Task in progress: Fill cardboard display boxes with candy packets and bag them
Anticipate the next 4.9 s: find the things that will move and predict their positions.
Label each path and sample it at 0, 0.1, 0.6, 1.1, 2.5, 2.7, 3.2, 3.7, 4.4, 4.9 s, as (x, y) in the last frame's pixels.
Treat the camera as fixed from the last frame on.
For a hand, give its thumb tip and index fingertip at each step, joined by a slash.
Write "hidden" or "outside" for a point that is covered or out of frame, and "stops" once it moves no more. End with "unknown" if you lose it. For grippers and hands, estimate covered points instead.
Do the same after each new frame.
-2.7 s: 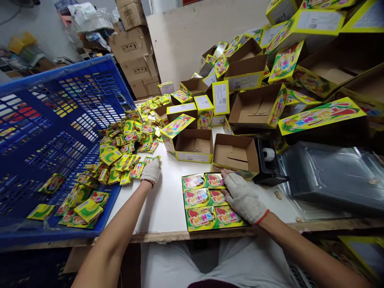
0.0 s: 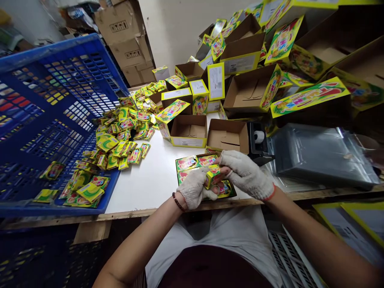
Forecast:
yellow-green candy packet: (144, 150) (144, 150) (144, 150) (144, 150) hidden (197, 146) (192, 164) hidden hidden hidden
left hand: (221, 167)/(224, 172) (213, 167)/(220, 176) (164, 159)/(164, 154) (141, 156)/(142, 155) unknown
right hand: (221, 166)/(213, 166) (219, 166)/(214, 168) (209, 182)/(208, 183) (208, 183)/(204, 176) (207, 171)/(202, 162) (216, 153)/(214, 140) (209, 154)/(202, 152) (205, 162)/(203, 158) (271, 141)/(267, 143) (302, 151)/(308, 156)

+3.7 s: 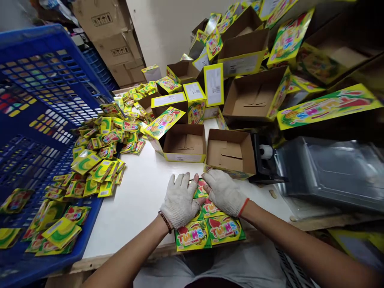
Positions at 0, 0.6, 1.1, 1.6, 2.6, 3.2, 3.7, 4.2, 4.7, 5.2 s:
clear plastic cover: hidden (363, 177) (365, 178) outside (205, 211) stops
left hand: (204, 198)/(197, 176) (215, 209)/(208, 184) (217, 208)/(208, 184) (200, 192)/(172, 143) (186, 193)/(191, 189) (234, 215)/(229, 189) (239, 223)/(230, 191) stops
right hand: (204, 185)/(202, 179) (284, 166)/(278, 165) (319, 175)/(330, 184) (357, 251)/(319, 229) (218, 181)/(211, 175) (242, 239)/(240, 224) (285, 184)/(281, 179) unknown

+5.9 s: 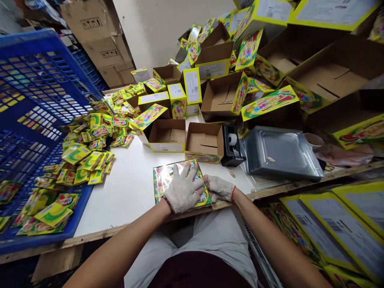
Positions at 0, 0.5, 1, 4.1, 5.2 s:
filled candy display box: (182, 187) (182, 187) (182, 187) (159, 179) (163, 177)
clear plastic cover: (182, 186) (182, 186) (182, 186) (160, 177) (163, 175)
left hand: (203, 189)/(207, 176) (169, 215)/(179, 205) (168, 215)/(178, 205) (149, 209)/(152, 201) (167, 202)/(163, 203)
right hand: (198, 186)/(201, 187) (241, 153)/(241, 159) (240, 161)/(241, 166) unknown

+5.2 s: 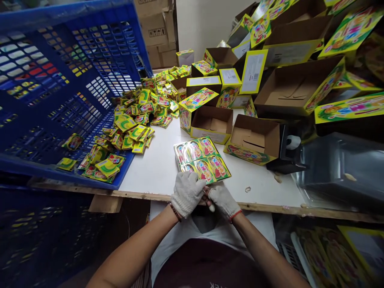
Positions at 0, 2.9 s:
left hand: (205, 187)/(200, 187) (204, 186)/(207, 180)
right hand: (200, 188)/(205, 197) (307, 151)/(301, 139)

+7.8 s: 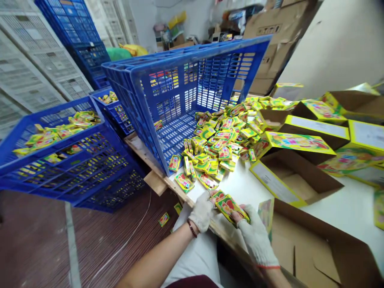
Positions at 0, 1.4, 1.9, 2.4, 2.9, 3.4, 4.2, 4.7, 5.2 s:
stack of candy packets: (230, 208) (208, 211) (213, 206) (214, 206) (229, 200) (222, 207) (304, 276) (298, 266) (298, 266)
yellow-green candy packet: (184, 182) (193, 189) (207, 197) hidden hidden hidden hidden hidden hidden
small bunch of candy packets: hidden hidden hidden hidden hidden hidden (200, 171) (195, 169) (226, 198)
left hand: (213, 196)/(217, 193) (192, 183)/(192, 177) (204, 181)/(203, 182) (184, 173)/(184, 168) (214, 184)/(214, 186) (218, 183)/(223, 185) (284, 244)/(272, 220) (208, 176)/(198, 165) (221, 196)/(224, 202)
right hand: (235, 212)/(236, 210) (215, 220)/(205, 203) (219, 216)/(215, 192) (219, 215)/(218, 197) (223, 205)/(230, 192) (213, 219)/(226, 192) (290, 263)/(283, 256) (293, 252)/(284, 236) (226, 192)/(218, 190)

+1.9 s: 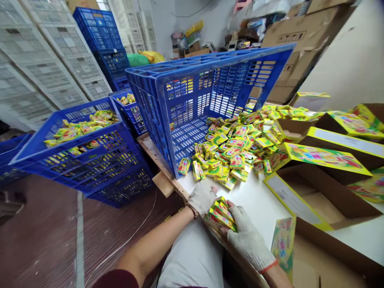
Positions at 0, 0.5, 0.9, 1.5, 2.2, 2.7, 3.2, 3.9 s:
stack of candy packets: (223, 214) (223, 215) (241, 211) (232, 217) outside outside stops
small bunch of candy packets: hidden hidden hidden hidden (210, 177) (205, 175) (239, 208) (234, 203)
left hand: (213, 188)/(212, 189) (193, 178)/(193, 173) (224, 192)/(224, 195) (229, 191)/(233, 194) (303, 269)/(289, 240) (218, 183)/(208, 171) (231, 206)/(234, 213) (224, 190)/(219, 194)
right hand: (227, 226)/(224, 201) (228, 226)/(227, 206) (234, 215)/(241, 203) (221, 228)/(236, 202) outside/(301, 282) (313, 280)/(303, 260) (239, 202)/(228, 199) (234, 203)/(235, 201)

